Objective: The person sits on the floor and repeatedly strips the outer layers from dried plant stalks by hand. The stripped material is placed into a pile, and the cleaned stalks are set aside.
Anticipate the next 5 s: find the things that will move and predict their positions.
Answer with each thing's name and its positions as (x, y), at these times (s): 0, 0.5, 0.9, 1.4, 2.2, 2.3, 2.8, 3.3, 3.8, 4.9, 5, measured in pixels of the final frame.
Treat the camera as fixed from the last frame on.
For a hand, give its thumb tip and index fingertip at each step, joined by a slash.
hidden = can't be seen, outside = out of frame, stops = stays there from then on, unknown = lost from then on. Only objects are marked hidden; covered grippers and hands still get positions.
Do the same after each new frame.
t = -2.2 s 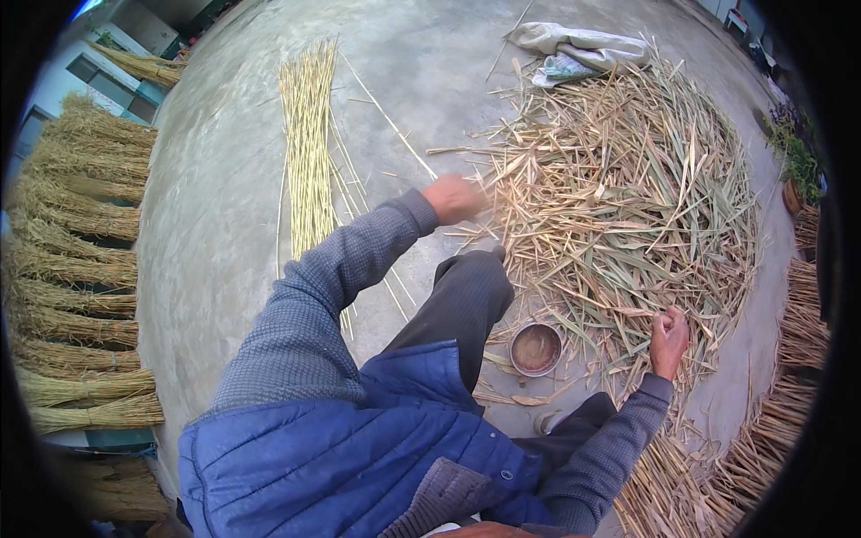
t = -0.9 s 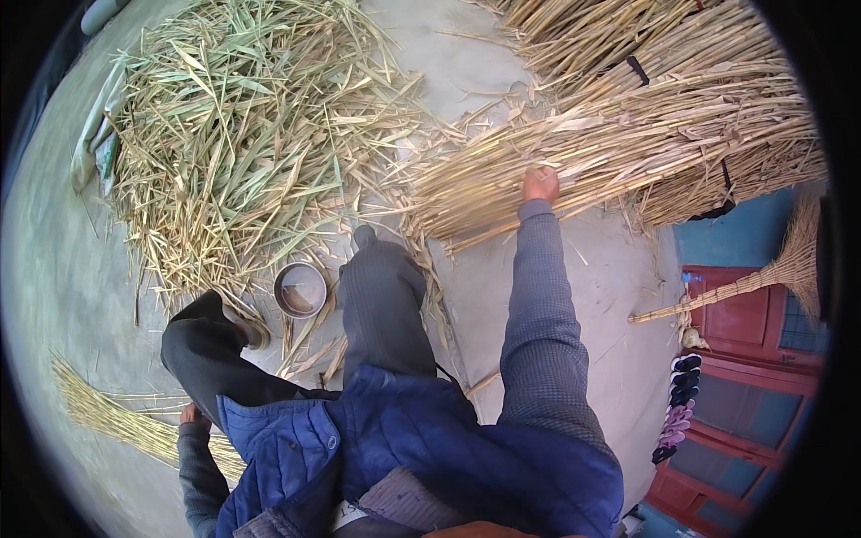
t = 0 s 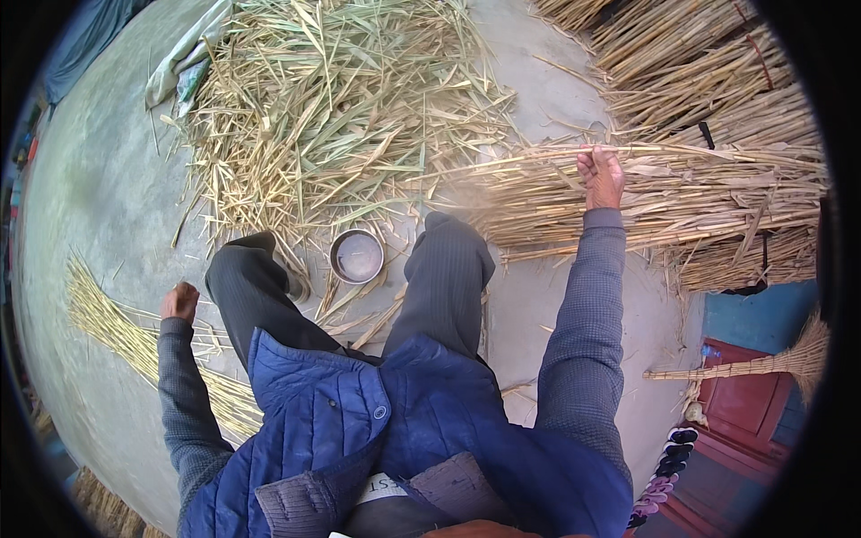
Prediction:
long dried reed stalk: (599, 149) (508, 105) (490, 95) (471, 89) (549, 110) (521, 108) (440, 96) (431, 103) (412, 101) (408, 97) (404, 94)
pale curved husk strip: hidden hidden hidden hidden hidden hidden (306, 164) (252, 169) hidden hidden hidden
left hand: (197, 293)/(192, 294) (335, 171)/(330, 153) (255, 119)/(260, 122) (318, 136)/(311, 124) (304, 134)/(298, 133) (302, 139)/(297, 139) (321, 141)/(320, 133) (271, 111)/(275, 112) (225, 138)/(221, 135) (257, 129)/(255, 130) (268, 135)/(269, 136)
right hand: (596, 148)/(592, 151) (536, 101)/(530, 98) (510, 86)/(508, 85) (360, 113)/(362, 120) (484, 111)/(486, 99) (465, 108)/(462, 98) (417, 97)/(413, 106) (412, 98)/(407, 107) (414, 90)/(411, 108) (408, 83)/(404, 105) (408, 81)/(405, 101)

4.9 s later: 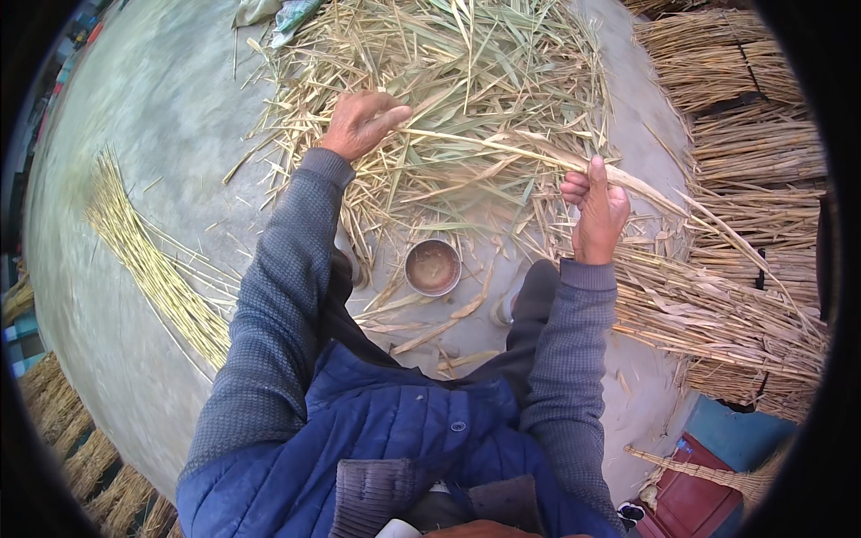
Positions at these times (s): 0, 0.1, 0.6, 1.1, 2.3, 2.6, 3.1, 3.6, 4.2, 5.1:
long dried reed stalk: (589, 169) (588, 165) (585, 165) (606, 165) (590, 177) (593, 178) (565, 161) (567, 166) (563, 153) (535, 155)
broad tan leaf sheath: hidden hidden hidden hidden hidden hidden hidden hidden (620, 160) (578, 113)
left hand: (404, 113)/(395, 111) (418, 129)/(412, 126) (407, 145)/(392, 127) (419, 138)/(410, 134) (385, 96)/(375, 94) (438, 131)/(424, 123) (401, 151)/(395, 139) (435, 112)/(430, 108) (410, 134)/(405, 128) (481, 146)/(474, 138)
right hand: (599, 158)/(578, 172) (600, 156)/(580, 167) (597, 153)/(576, 164) (592, 157)/(578, 155) (552, 157)/(542, 164) (514, 150)/(504, 155) (553, 151)/(546, 149) (542, 151)/(537, 152) (551, 143)/(545, 143) (518, 147)/(515, 147)

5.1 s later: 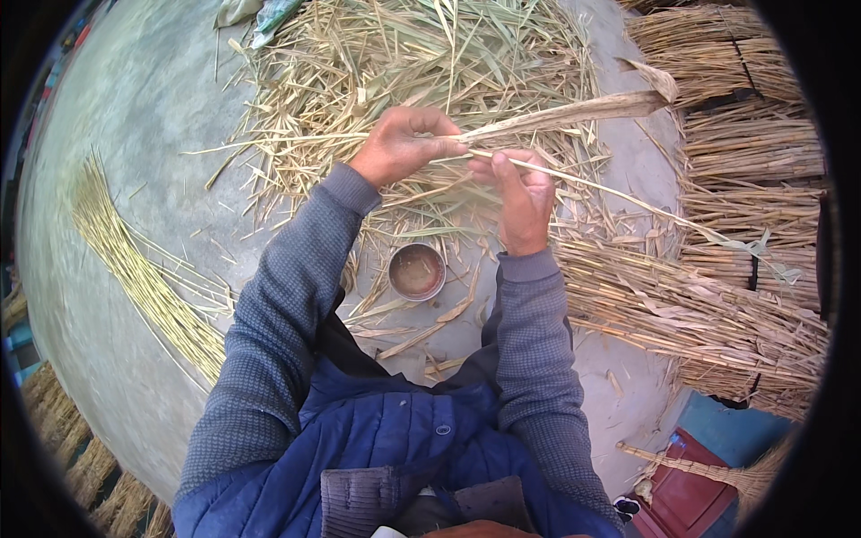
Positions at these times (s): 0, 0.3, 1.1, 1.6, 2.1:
long dried reed stalk: (518, 161) (502, 152) (499, 152) (482, 148) (479, 155)
broad tan leaf sheath: (565, 116) (570, 134) hidden hidden hidden
left hand: (460, 153)/(453, 143) (435, 146)/(431, 140) (434, 132)/(423, 108) (441, 153)/(432, 144) (453, 153)/(442, 143)
right hand: (500, 154)/(497, 153) (523, 153)/(518, 152) (517, 153)/(513, 151) (520, 148)/(517, 143) (504, 148)/(497, 146)

